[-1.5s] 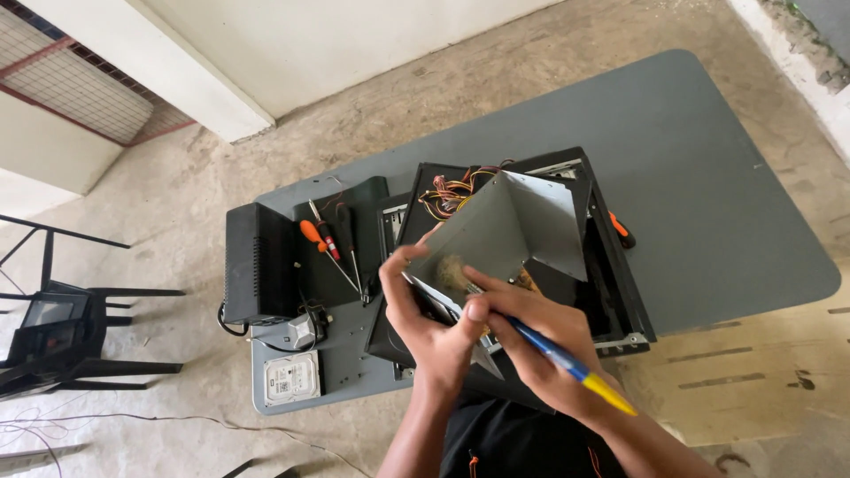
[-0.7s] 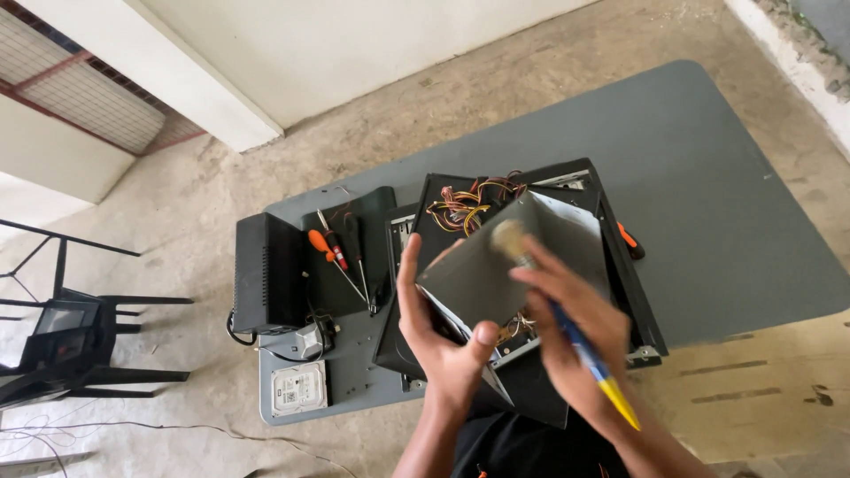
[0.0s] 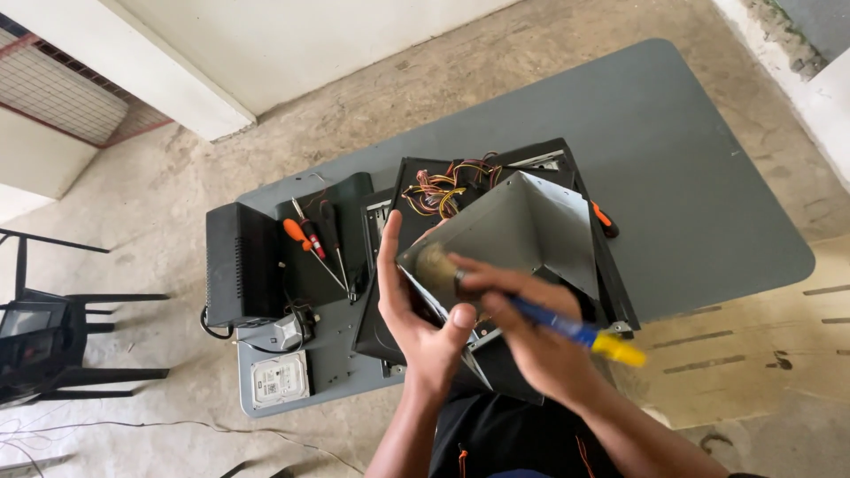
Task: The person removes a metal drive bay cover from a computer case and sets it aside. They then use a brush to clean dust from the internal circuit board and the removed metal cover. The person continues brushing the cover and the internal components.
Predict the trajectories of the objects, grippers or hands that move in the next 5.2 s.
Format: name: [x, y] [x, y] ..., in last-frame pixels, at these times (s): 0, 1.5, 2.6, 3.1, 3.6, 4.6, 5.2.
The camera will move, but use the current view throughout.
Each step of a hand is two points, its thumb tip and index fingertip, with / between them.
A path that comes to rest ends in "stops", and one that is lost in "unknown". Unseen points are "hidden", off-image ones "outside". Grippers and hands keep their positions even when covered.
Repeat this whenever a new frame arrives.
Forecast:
gray U-shaped metal cover: [494, 242] [478, 253] [461, 229] [463, 228] [468, 243] [480, 236] [473, 229]
blue and yellow paintbrush: [531, 312] [556, 297] [512, 301] [527, 305] [537, 303] [534, 310] [539, 323]
left hand: [472, 316]/[394, 217] [487, 327]/[393, 230] [501, 307]/[386, 229] [487, 319]/[375, 234] [492, 339]/[382, 239] [531, 311]/[449, 251] [520, 301]/[429, 246]
right hand: [484, 298]/[464, 284] [499, 285]/[480, 265] [488, 279]/[479, 261] [497, 285]/[486, 268] [502, 291]/[478, 268] [499, 282]/[481, 258] [520, 305]/[502, 278]

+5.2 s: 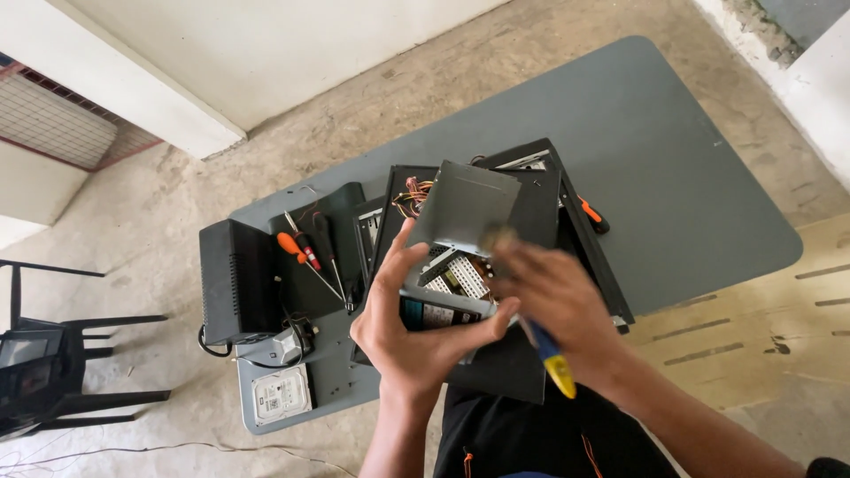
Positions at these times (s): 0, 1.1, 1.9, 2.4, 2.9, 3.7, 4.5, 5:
gray U-shaped metal cover: [458, 232] [422, 261] [486, 258] [466, 269] [464, 265] [451, 268] [431, 270] [423, 264]
blue and yellow paintbrush: [533, 321] [541, 342] [512, 344] [550, 331] [505, 360] [506, 398] [505, 364] [517, 408]
left hand: [509, 301]/[415, 251] [360, 327]/[337, 263] [448, 352]/[400, 247] [450, 348]/[394, 250] [377, 338]/[367, 224] [356, 322]/[364, 217] [342, 326]/[349, 225] [324, 315]/[342, 226]
right hand: [513, 305]/[493, 279] [494, 323]/[479, 310] [453, 332]/[434, 317] [492, 310]/[469, 300] [454, 350]/[433, 352] [453, 376]/[434, 380] [463, 359]/[446, 358] [465, 388]/[447, 391]

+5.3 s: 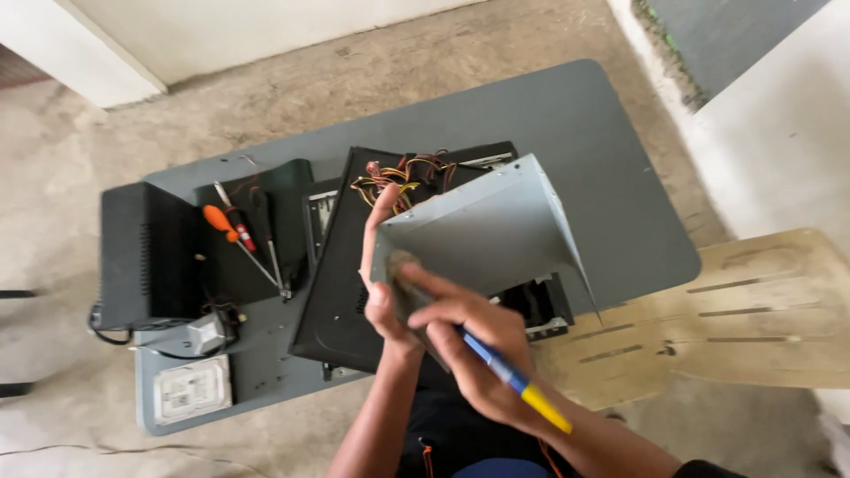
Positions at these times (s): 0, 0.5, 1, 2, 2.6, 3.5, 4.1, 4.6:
gray U-shaped metal cover: [481, 242] [471, 252] [398, 236] [401, 244] [433, 240] [428, 249] [436, 244] [478, 234]
blue and yellow paintbrush: [478, 345] [481, 353] [491, 392] [470, 304] [484, 307] [503, 283] [529, 293] [483, 326]
left hand: [371, 281]/[384, 188] [356, 280]/[396, 195] [297, 260]/[335, 209] [392, 326]/[330, 230] [411, 331]/[355, 232] [417, 346]/[355, 232] [440, 342]/[368, 226] [434, 340]/[371, 220]
right hand: [442, 322]/[419, 322] [428, 339]/[413, 340] [441, 384]/[422, 386] [431, 277]/[410, 262] [445, 305]/[424, 299] [457, 274]/[442, 280] [477, 270]/[458, 277] [441, 297]/[417, 289]

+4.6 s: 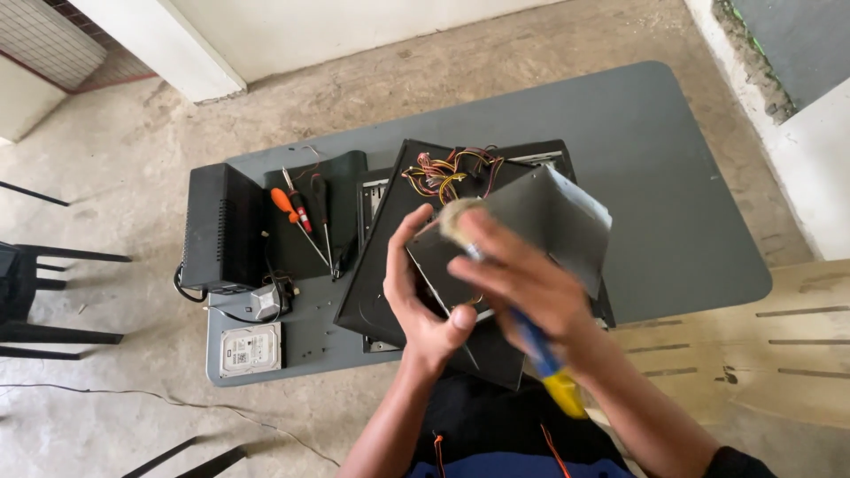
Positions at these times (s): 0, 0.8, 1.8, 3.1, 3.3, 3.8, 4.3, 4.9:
gray U-shaped metal cover: [521, 228] [475, 251] [459, 217] [458, 292] [438, 294] [444, 286] [448, 318] [457, 306]
blue and yellow paintbrush: [518, 319] [600, 287] [635, 271] [504, 385] [637, 318] [515, 365] [522, 314] [576, 306]
left hand: [468, 324]/[419, 209] [367, 213]/[432, 184] [427, 260]/[405, 241] [416, 239]/[396, 227] [366, 219]/[385, 244] [391, 214]/[400, 231] [405, 215]/[409, 230] [410, 208]/[419, 219]
right hand: [479, 288]/[456, 277] [546, 320]/[533, 255] [640, 256]/[554, 264] [482, 390]/[478, 369] [563, 313]/[545, 291] [492, 349]/[443, 319] [499, 323]/[463, 303] [548, 299]/[521, 271]

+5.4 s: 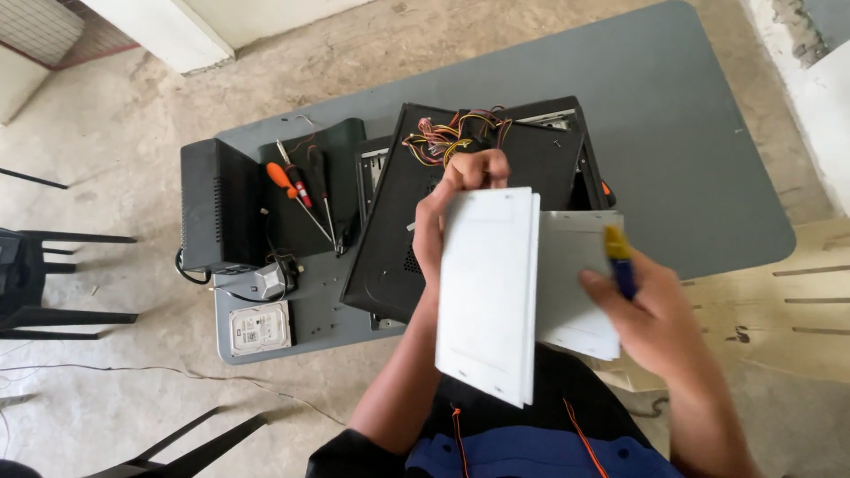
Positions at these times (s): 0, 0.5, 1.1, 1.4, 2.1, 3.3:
gray U-shaped metal cover: [525, 285] [725, 229] [700, 240] stops
blue and yellow paintbrush: [622, 270] [824, 236] [841, 272] [729, 217] [509, 229] [475, 249]
left hand: [447, 185]/[468, 187] [367, 263]/[373, 278] [439, 262]/[421, 252] [470, 253]/[430, 214] [457, 249]/[427, 222] [414, 213]/[432, 210]
right hand: [589, 278]/[616, 303] [803, 257]/[794, 254] [814, 249]/[809, 271] [718, 200]/[679, 207] [493, 226]/[497, 231] [455, 245]/[459, 251]

